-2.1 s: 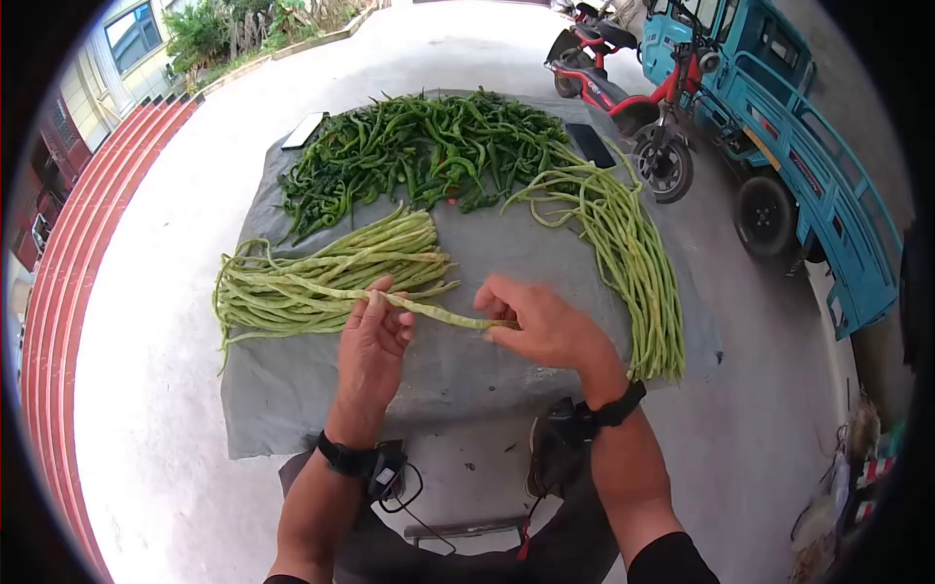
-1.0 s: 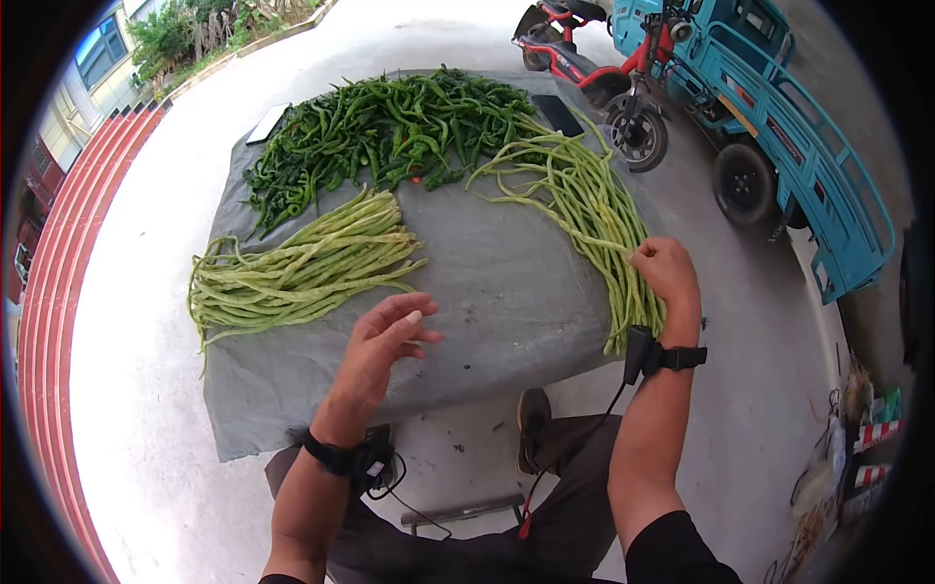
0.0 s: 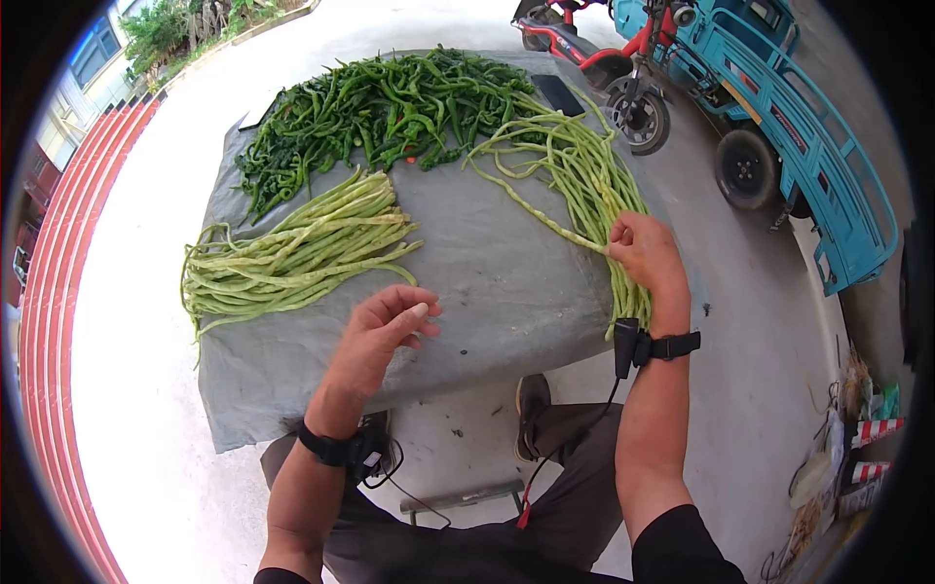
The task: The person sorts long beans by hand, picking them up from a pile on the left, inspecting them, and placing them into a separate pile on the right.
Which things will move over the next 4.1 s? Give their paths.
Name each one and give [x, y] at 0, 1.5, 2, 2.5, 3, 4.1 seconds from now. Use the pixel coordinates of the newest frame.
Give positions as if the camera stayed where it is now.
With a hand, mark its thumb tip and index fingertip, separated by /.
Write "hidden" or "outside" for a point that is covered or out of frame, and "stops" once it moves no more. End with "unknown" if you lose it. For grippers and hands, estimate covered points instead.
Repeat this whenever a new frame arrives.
pale green long bean: hidden hidden hidden hidden [309, 218] [334, 278]
left hand: [422, 306]/[432, 300] [416, 306]/[424, 297] [319, 279]/[306, 254] [318, 267]/[303, 241] [322, 271]/[305, 232] [387, 289]/[395, 269]
right hand: [609, 251]/[620, 243] [540, 209]/[544, 189] [444, 256]/[439, 234] [443, 263]/[438, 241] [430, 238]/[424, 204] [475, 234]/[471, 210]

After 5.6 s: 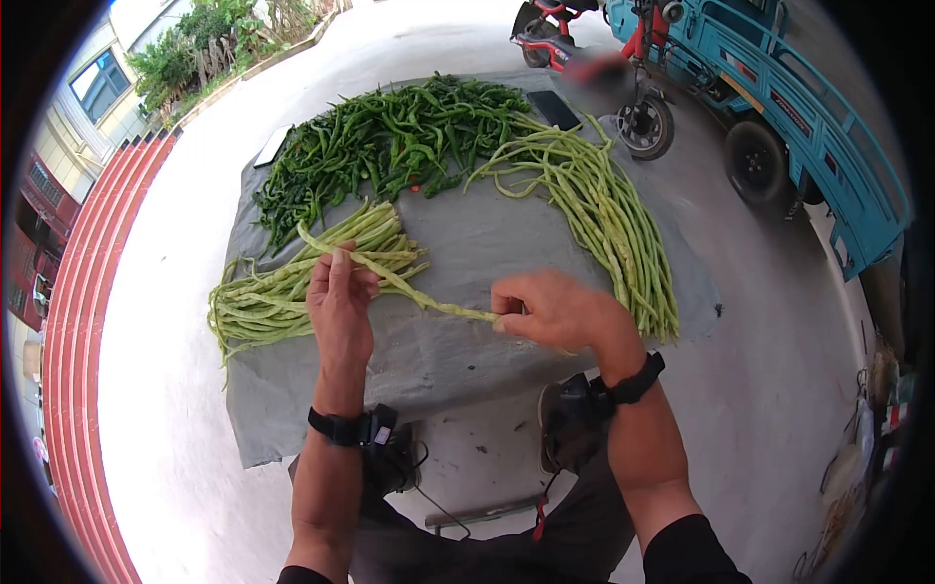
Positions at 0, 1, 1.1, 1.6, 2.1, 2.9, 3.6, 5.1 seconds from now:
pale green long bean: [400, 285] [593, 221] [594, 224] hidden hidden hidden hidden hidden
thick pale green long bean: hidden hidden hidden hidden hidden [334, 284] [354, 298] [366, 322]
left hand: [337, 253]/[350, 244] [537, 242]/[536, 239] [516, 259]/[519, 255] [430, 314]/[429, 306] [359, 297]/[357, 286] [326, 295]/[325, 286] [357, 308]/[349, 289] [383, 321]/[374, 312]
right hand: [504, 325]/[510, 314] [633, 274]/[649, 275] [633, 278]/[651, 278] [590, 264]/[604, 253] [492, 276]/[501, 259] [469, 291]/[477, 271] [406, 273]/[411, 263] [391, 302]/[394, 295]

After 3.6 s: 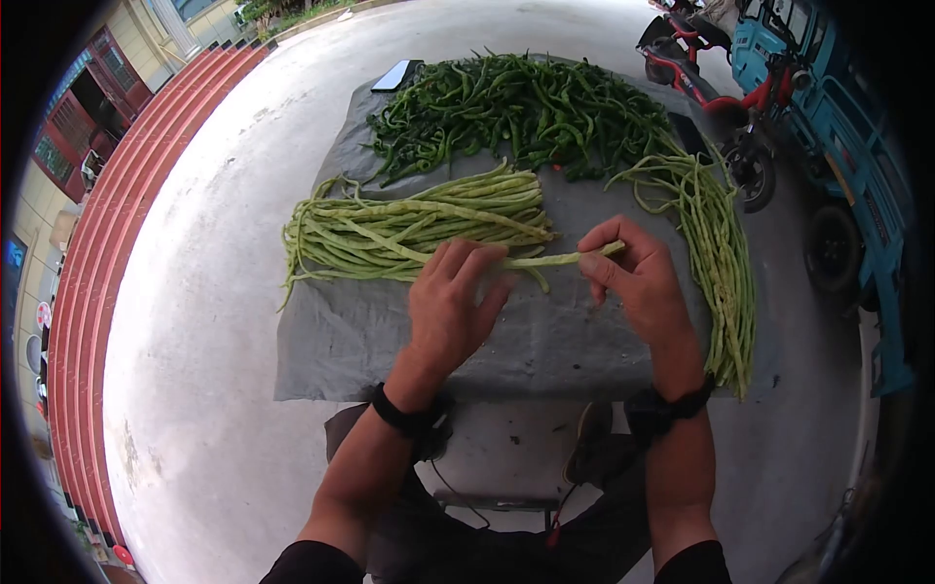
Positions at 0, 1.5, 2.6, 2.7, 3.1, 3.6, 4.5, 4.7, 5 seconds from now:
thick pale green long bean: [508, 264] [512, 295] [511, 281] [512, 279] [520, 285] [529, 282] [518, 282] [523, 280] [531, 286]
left hand: [502, 276]/[505, 253] [529, 299]/[527, 287] [517, 288]/[512, 279] [514, 284]/[509, 276] [522, 292]/[517, 281] [525, 294]/[522, 284] [528, 289]/[522, 275] [527, 289]/[520, 277] [533, 294]/[527, 283]
right hand: [580, 258]/[584, 249] [551, 283]/[552, 275] [613, 229]/[605, 237] [612, 233]/[603, 236] [590, 245]/[582, 244] [576, 255]/[571, 252] [584, 250]/[582, 256] [584, 256]/[582, 256] [569, 263]/[570, 266]

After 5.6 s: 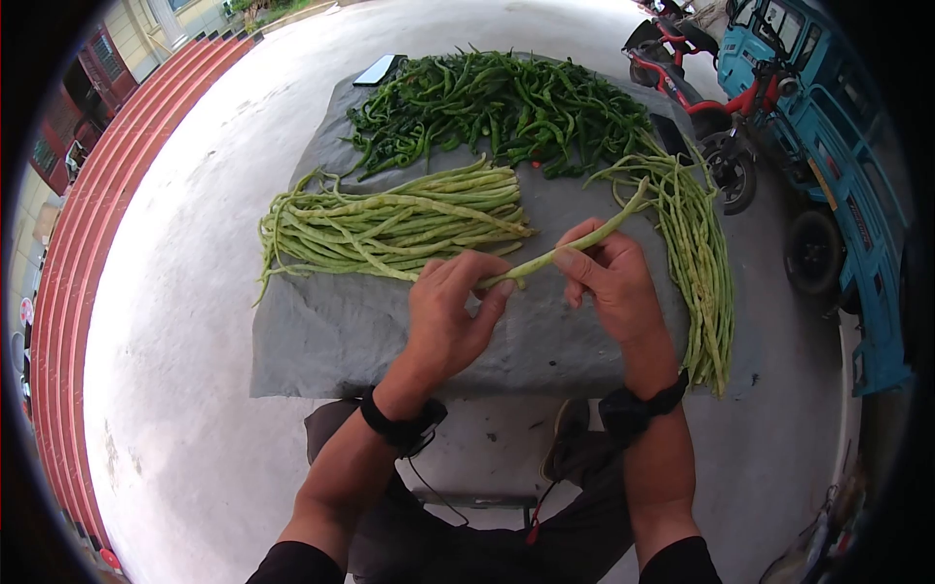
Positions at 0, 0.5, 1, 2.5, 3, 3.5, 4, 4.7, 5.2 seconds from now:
thick pale green long bean: [505, 277] [512, 279] [516, 276] [504, 282] [506, 277] [502, 283] [516, 277] [519, 276] [527, 277]
right hand: [559, 251]/[561, 251] [543, 262]/[549, 260] [541, 260]/[548, 262] [540, 270]/[541, 266] [564, 255]/[561, 249] [518, 280]/[520, 277] [545, 262]/[547, 267] [542, 262]/[546, 264] [521, 281]/[525, 275]

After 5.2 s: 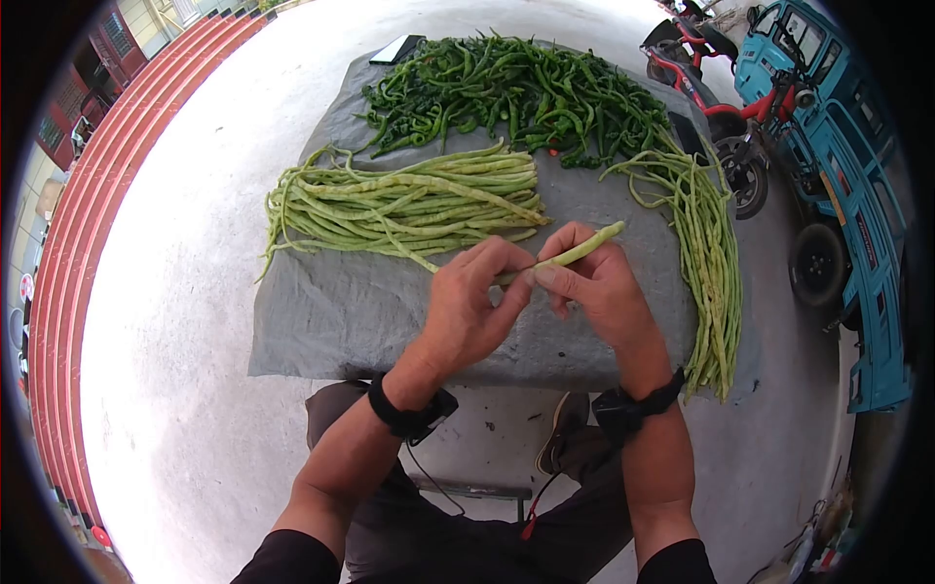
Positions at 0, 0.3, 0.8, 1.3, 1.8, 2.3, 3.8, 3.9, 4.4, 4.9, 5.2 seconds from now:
thick pale green long bean: [546, 264] [554, 260] [558, 264] [564, 264] [582, 258] [585, 253] [582, 250] [583, 250] [591, 245] [581, 251] [582, 254]
left hand: [527, 276]/[522, 267] [512, 263]/[524, 256] [530, 274]/[525, 271] [531, 277]/[532, 274] [525, 274]/[531, 272] [535, 277]/[533, 275] [525, 265]/[536, 282] [522, 260]/[538, 279] [528, 280]/[534, 292] [525, 268]/[536, 288] [522, 266]/[534, 292]
right hand: [540, 267]/[544, 262] [573, 251]/[575, 252] [576, 256]/[576, 253] [572, 261]/[576, 257] [602, 251]/[602, 246] [573, 266]/[577, 250] [546, 281]/[550, 267] [556, 276]/[559, 265] [559, 272]/[562, 262] [540, 282]/[550, 272] [555, 277]/[559, 270]

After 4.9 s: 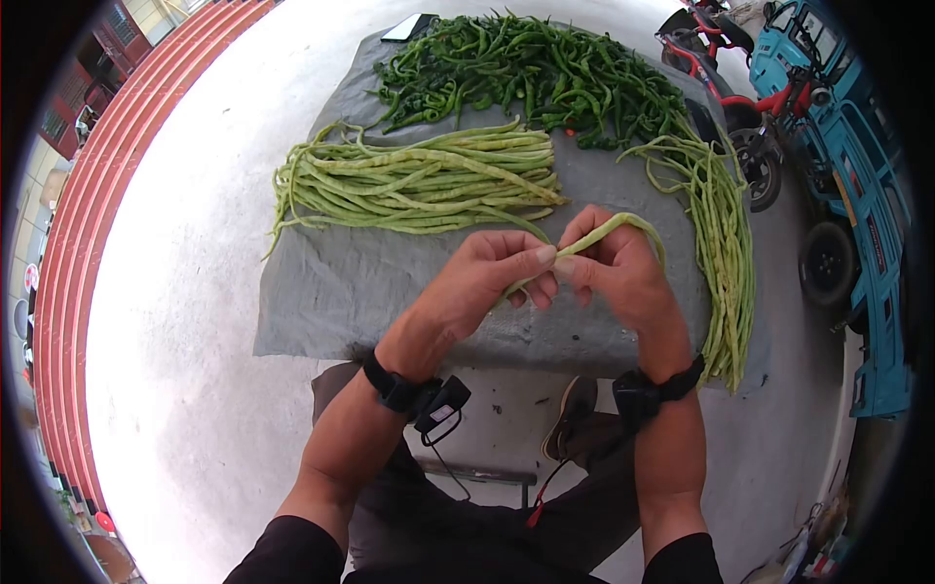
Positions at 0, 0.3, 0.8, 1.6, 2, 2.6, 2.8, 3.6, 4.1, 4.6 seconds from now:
thick pale green long bean: [602, 231] [602, 234] [604, 233] [610, 235] [609, 235] [617, 235] [617, 235] [624, 236] [618, 234] [629, 222]
left hand: [544, 246]/[554, 268] [541, 244]/[552, 271] [544, 248]/[552, 270] [550, 261]/[552, 280] [553, 263]/[550, 284] [553, 271]/[550, 289] [554, 274]/[549, 292] [549, 274]/[545, 293] [550, 261]/[551, 265] [479, 222]/[477, 210]
right hand: [560, 261]/[569, 251] [575, 256]/[579, 249] [553, 262]/[560, 250] [578, 257]/[580, 247] [581, 252]/[584, 246] [595, 249]/[597, 242] [595, 250]/[597, 241] [614, 244]/[620, 239] [572, 254]/[575, 243] [725, 195]/[705, 196]

